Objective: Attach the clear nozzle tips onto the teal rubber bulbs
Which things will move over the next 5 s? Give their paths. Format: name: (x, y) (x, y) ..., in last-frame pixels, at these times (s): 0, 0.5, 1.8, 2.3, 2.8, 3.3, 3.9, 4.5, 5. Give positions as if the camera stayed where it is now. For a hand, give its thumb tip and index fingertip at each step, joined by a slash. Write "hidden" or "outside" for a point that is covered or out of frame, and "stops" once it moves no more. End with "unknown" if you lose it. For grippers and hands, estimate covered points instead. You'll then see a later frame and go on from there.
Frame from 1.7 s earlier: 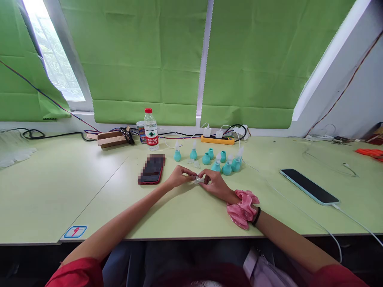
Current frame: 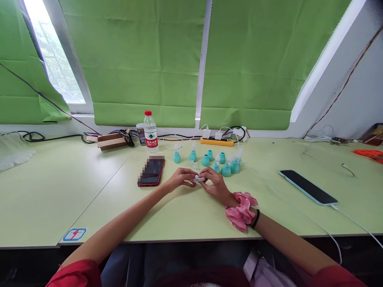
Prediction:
teal rubber bulb: (205, 161) (205, 161) (205, 161) (205, 161) hidden hidden (200, 179) (204, 180) (205, 182)
clear nozzle tip: (199, 179) (197, 178) (196, 179) (195, 180) (185, 167) (190, 169) (192, 169) (195, 176) (195, 180)
left hand: (196, 177)/(200, 177) (195, 182)/(197, 174) (196, 185)/(199, 178) (198, 184)/(198, 180) (190, 168)/(190, 163) (193, 172)/(192, 167) (192, 170)/(195, 168) (195, 179)/(196, 175) (199, 187)/(196, 180)
right hand: (201, 180)/(197, 179) (199, 181)/(197, 177) (198, 183)/(196, 177) (198, 184)/(195, 179) (200, 158)/(202, 152) (205, 161)/(201, 157) (197, 182)/(193, 176) (203, 179)/(200, 178) (201, 187)/(201, 187)

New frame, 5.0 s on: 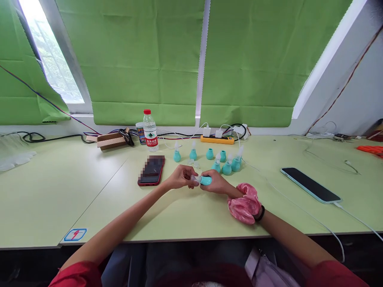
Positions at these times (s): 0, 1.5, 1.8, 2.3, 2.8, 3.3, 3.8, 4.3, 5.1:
teal rubber bulb: (206, 181) (209, 174) (207, 177) (206, 179) (207, 179) (210, 184) (209, 179) (210, 185) (206, 181)
clear nozzle tip: (196, 179) (201, 171) (197, 174) (196, 176) (195, 177) (196, 176) (195, 177) (195, 177) (195, 174)
left hand: (200, 186)/(197, 179) (193, 173)/(193, 168) (194, 173)/(195, 171) (193, 171)/(193, 178) (193, 176)/(196, 174) (194, 176)/(197, 174) (194, 179)/(199, 175) (194, 178)/(199, 177) (192, 170)/(196, 171)
right hand: (202, 186)/(202, 186) (203, 175)/(203, 174) (202, 179)/(201, 176) (201, 181)/(198, 176) (200, 182)/(199, 182) (200, 175)/(201, 181) (198, 181)/(198, 182) (199, 179)/(198, 184) (197, 181)/(195, 177)

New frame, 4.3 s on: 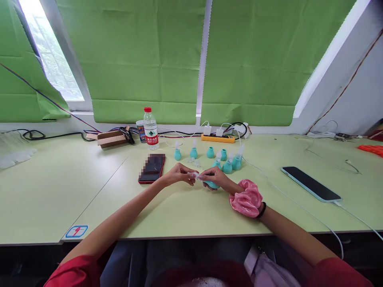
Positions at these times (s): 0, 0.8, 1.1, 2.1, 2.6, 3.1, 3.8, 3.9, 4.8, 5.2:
teal rubber bulb: (211, 183) (207, 179) (208, 173) (209, 163) (209, 159) stops
clear nozzle tip: (196, 175) (196, 172) (197, 162) (207, 153) (211, 150) stops
clear nozzle tip: hidden hidden hidden hidden (189, 170) (189, 171) (194, 172) stops
left hand: (194, 176)/(199, 175) (192, 169)/(197, 170) (186, 155)/(194, 160) (191, 170)/(196, 168) (191, 172)/(192, 168) (191, 172)/(191, 170) (192, 176)/(193, 171) (192, 175)/(193, 171) (195, 178)/(196, 173) (195, 178)/(198, 173)
right hand: (199, 177)/(199, 183) (197, 180)/(196, 175) (200, 165)/(200, 166) unknown

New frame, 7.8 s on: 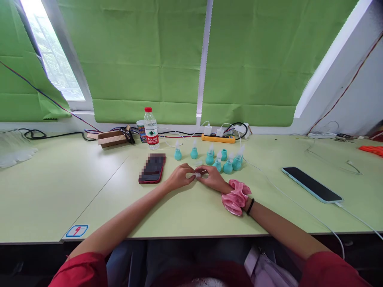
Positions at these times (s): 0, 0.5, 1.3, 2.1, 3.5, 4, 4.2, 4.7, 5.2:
teal rubber bulb: (224, 155) (224, 155) (224, 155) (224, 155) (224, 155) (224, 155) (223, 148) (221, 135) (194, 180)
clear nozzle tip: (197, 175) (197, 175) (195, 171) (191, 170) (190, 169) (191, 170) (191, 170) (191, 167) (189, 166)
left hand: (195, 176)/(199, 174) (195, 175)/(197, 176) (194, 177)/(196, 169) (194, 173)/(194, 167) (195, 170)/(194, 171) (195, 171)/(194, 170) (196, 173)/(195, 170) (195, 168)/(193, 170) (193, 166)/(192, 168)
right hand: (199, 177)/(194, 172) (198, 177)/(194, 173) (197, 174)/(195, 170) (209, 167)/(202, 166) (226, 156)/(222, 158) unknown

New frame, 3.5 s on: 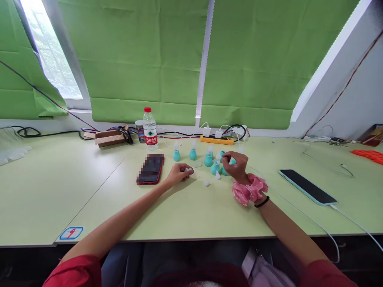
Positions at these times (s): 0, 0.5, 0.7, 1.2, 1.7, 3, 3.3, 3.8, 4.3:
teal rubber bulb: (221, 155) (221, 155) (221, 149) (220, 136) (193, 181) (203, 175) (204, 175) (206, 171) (209, 167)
clear nozzle tip: (189, 170) (190, 171) (190, 171) (190, 168) (188, 167) (195, 172) (195, 173) (196, 167) (200, 161)
left hand: (194, 171)/(193, 172) (194, 172)/(193, 171) (195, 174)/(193, 171) (194, 169)/(192, 171) (192, 167)/(191, 169) (196, 173)/(198, 174) (197, 176)/(200, 174) (196, 170)/(200, 163) (199, 181)/(203, 180)

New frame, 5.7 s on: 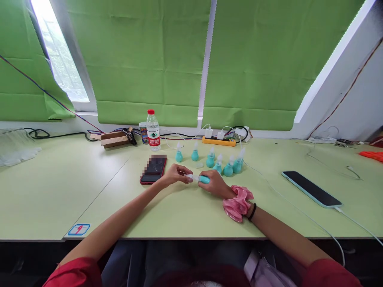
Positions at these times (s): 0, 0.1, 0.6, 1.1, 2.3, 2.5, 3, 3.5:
teal rubber bulb: (205, 180) (204, 181) (203, 181) (207, 184) (202, 177) (203, 182) (199, 172) (180, 167)
clear nozzle tip: (195, 178) (194, 178) (194, 179) (195, 180) (193, 171) (193, 171) (190, 161) (181, 159)
left hand: (192, 181)/(192, 175) (192, 181)/(192, 177) (195, 183)/(192, 180) (196, 186)/(195, 180) (195, 172)/(196, 174) (195, 172)/(195, 177) (191, 165)/(194, 161) (182, 163)/(183, 153)
right hand: (200, 182)/(200, 182) (200, 183)/(200, 183) (199, 183)/(200, 183) (198, 183)/(204, 189) (193, 181)/(198, 182) (193, 183)/(195, 183) (196, 177)/(195, 170) (199, 176)/(196, 165)

